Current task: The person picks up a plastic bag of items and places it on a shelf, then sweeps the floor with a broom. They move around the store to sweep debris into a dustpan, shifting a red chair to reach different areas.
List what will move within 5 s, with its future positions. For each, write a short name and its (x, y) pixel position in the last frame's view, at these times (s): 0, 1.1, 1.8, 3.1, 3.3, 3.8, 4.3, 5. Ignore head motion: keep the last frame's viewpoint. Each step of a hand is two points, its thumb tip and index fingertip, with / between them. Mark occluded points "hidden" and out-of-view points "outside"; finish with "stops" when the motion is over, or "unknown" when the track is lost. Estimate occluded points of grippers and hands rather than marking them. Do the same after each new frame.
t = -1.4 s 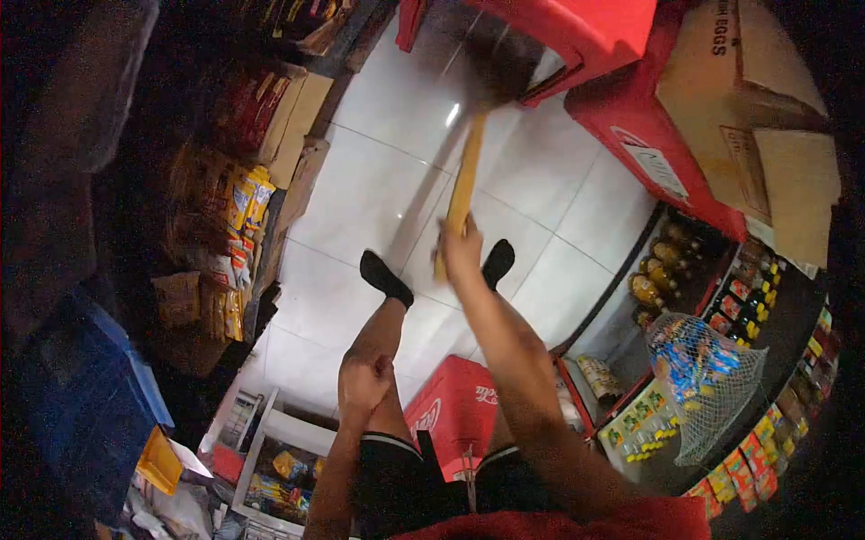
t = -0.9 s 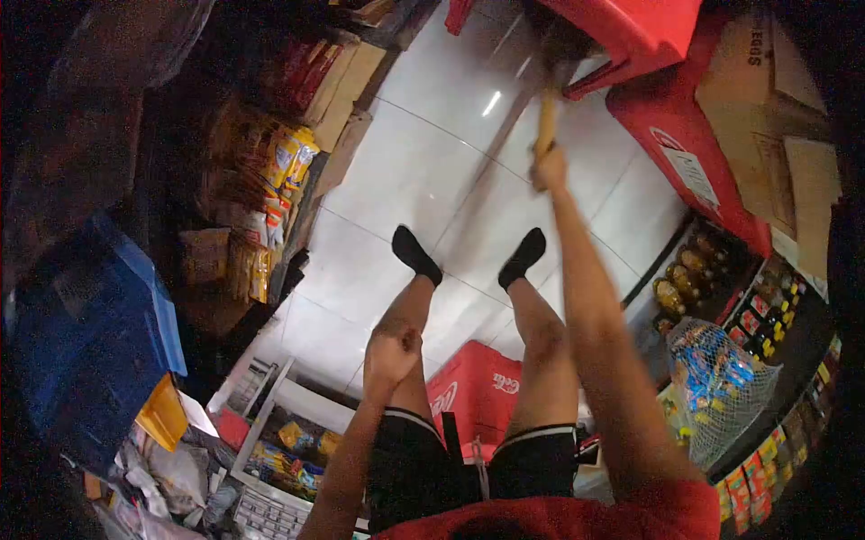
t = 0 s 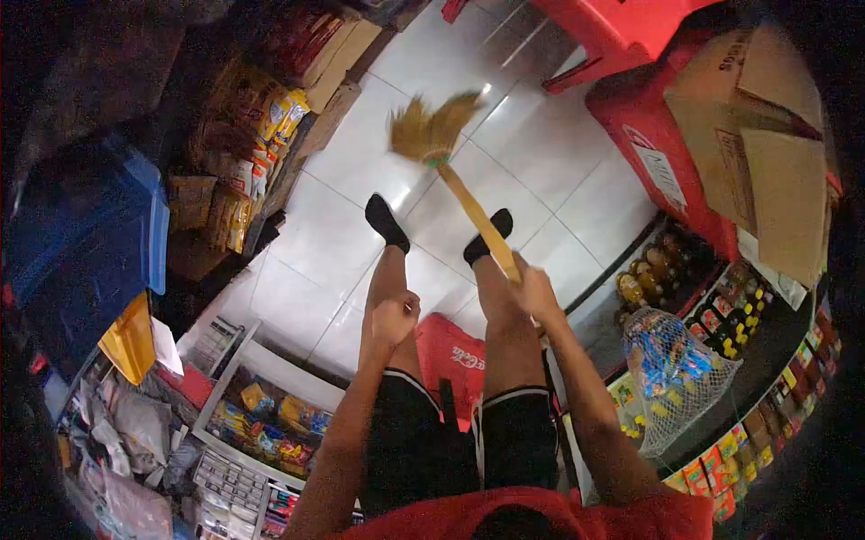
straw broom with yellow handle: (456, 186) (595, 222) (611, 236) (407, 262) (420, 276) (488, 274) (669, 277) (536, 370)
left hand: (417, 305)/(416, 301) (398, 350)/(402, 346) (343, 380)/(347, 375) (366, 377)/(368, 373) (378, 367)/(380, 362) (399, 345)/(401, 340) (459, 273)/(457, 271) (552, 218)/(542, 217)
right hand: (512, 280)/(520, 253) (560, 231)/(553, 242) (591, 270)/(582, 279) (435, 334)/(437, 329) (475, 380)/(479, 366) (482, 342)/(494, 326) (637, 319)/(634, 318) (465, 450)/(448, 438)

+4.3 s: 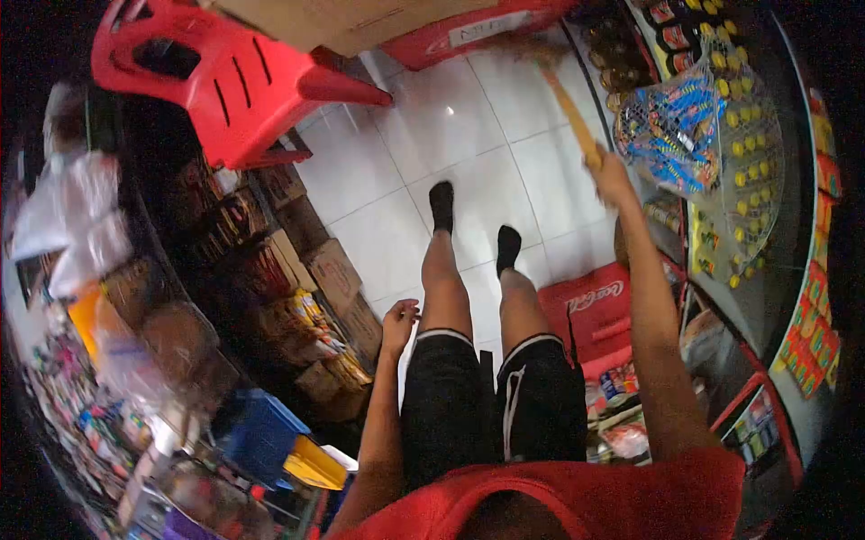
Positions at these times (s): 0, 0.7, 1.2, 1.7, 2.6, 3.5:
straw broom with yellow handle: (558, 92) (548, 295) (508, 203) (588, 311) (640, 205) (641, 233)
left hand: (410, 302)/(415, 299) (399, 225)/(403, 226) (472, 198)/(497, 190) (475, 181)/(474, 179) (475, 195)/(473, 193) (481, 195)/(477, 193)
right hand: (583, 158)/(589, 155) (517, 408)/(511, 404) (491, 276)/(471, 268) (559, 331)/(558, 325) (603, 216)/(596, 210) (590, 253)/(586, 252)

